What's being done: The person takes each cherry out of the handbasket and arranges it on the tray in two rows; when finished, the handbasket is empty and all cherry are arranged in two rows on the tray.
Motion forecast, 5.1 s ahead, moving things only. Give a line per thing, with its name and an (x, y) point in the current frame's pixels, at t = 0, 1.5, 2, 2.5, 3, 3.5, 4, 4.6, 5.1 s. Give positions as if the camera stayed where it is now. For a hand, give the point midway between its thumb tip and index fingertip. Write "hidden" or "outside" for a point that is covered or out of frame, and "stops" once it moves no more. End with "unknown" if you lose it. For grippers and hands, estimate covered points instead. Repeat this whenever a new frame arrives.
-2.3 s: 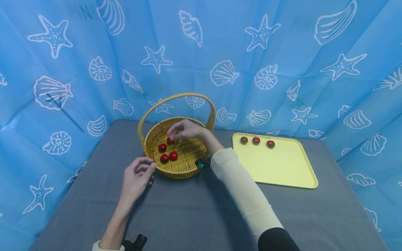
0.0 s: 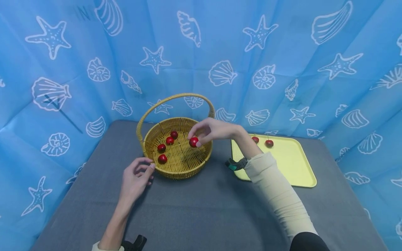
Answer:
red cherry: (194, 142) (277, 134) (286, 140) (285, 144) stops
right hand: (197, 142) (278, 135) (287, 139) (287, 144) (287, 145) (289, 141) (279, 133) (256, 132) (234, 134)

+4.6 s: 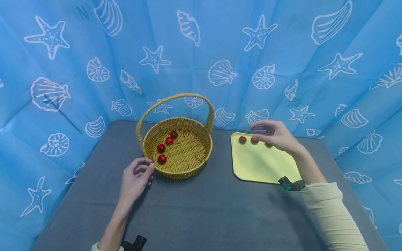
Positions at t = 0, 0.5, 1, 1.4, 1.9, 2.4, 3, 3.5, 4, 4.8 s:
red cherry: (174, 135) (174, 135) (174, 135) (174, 135) (174, 135) (174, 135) (174, 136) (176, 135) (178, 130) (203, 135)
right hand: (255, 132) (233, 134) (202, 136) (188, 132) (181, 127) (178, 130) (177, 135) (178, 136) (180, 132) (206, 137)

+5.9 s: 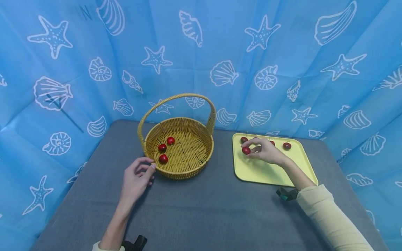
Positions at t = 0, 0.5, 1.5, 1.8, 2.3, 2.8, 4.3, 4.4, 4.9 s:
right hand: (249, 153) (247, 158) (250, 151) (243, 148) (222, 145) (199, 142) (170, 134) (171, 135) (173, 141)

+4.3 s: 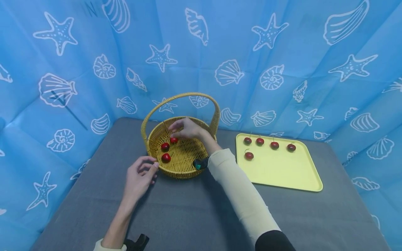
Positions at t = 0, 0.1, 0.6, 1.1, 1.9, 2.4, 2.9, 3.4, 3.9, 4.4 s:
red cherry: (174, 140) (174, 140) (174, 141) (177, 137) (192, 130) (220, 131) (247, 135) (263, 145) (265, 153) (264, 155)
right hand: (174, 133) (175, 134) (176, 141) (180, 137) (195, 131) (222, 132) (248, 139) (264, 145) (267, 154) (265, 156)

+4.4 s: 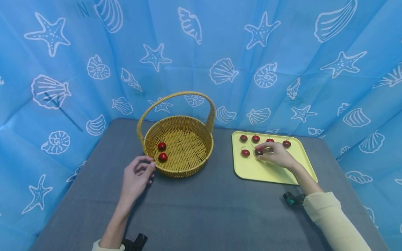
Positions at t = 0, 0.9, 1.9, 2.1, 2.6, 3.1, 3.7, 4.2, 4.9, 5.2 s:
right hand: (260, 153) (263, 149) (235, 140) (227, 140) (202, 139) (183, 136) (169, 134) (168, 137) (167, 146) (166, 148)

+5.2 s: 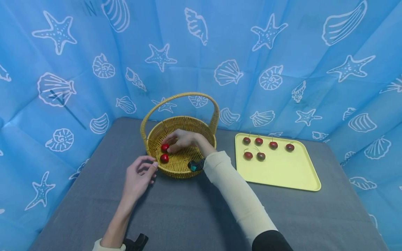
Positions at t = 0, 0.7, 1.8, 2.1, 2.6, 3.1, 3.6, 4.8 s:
red cherry: (165, 148) (164, 150) (177, 138) (190, 137) (223, 138) (259, 145) (273, 154) (274, 157)
right hand: (169, 148) (168, 150) (180, 139) (191, 137) (225, 141) (261, 147) (276, 155) (279, 151)

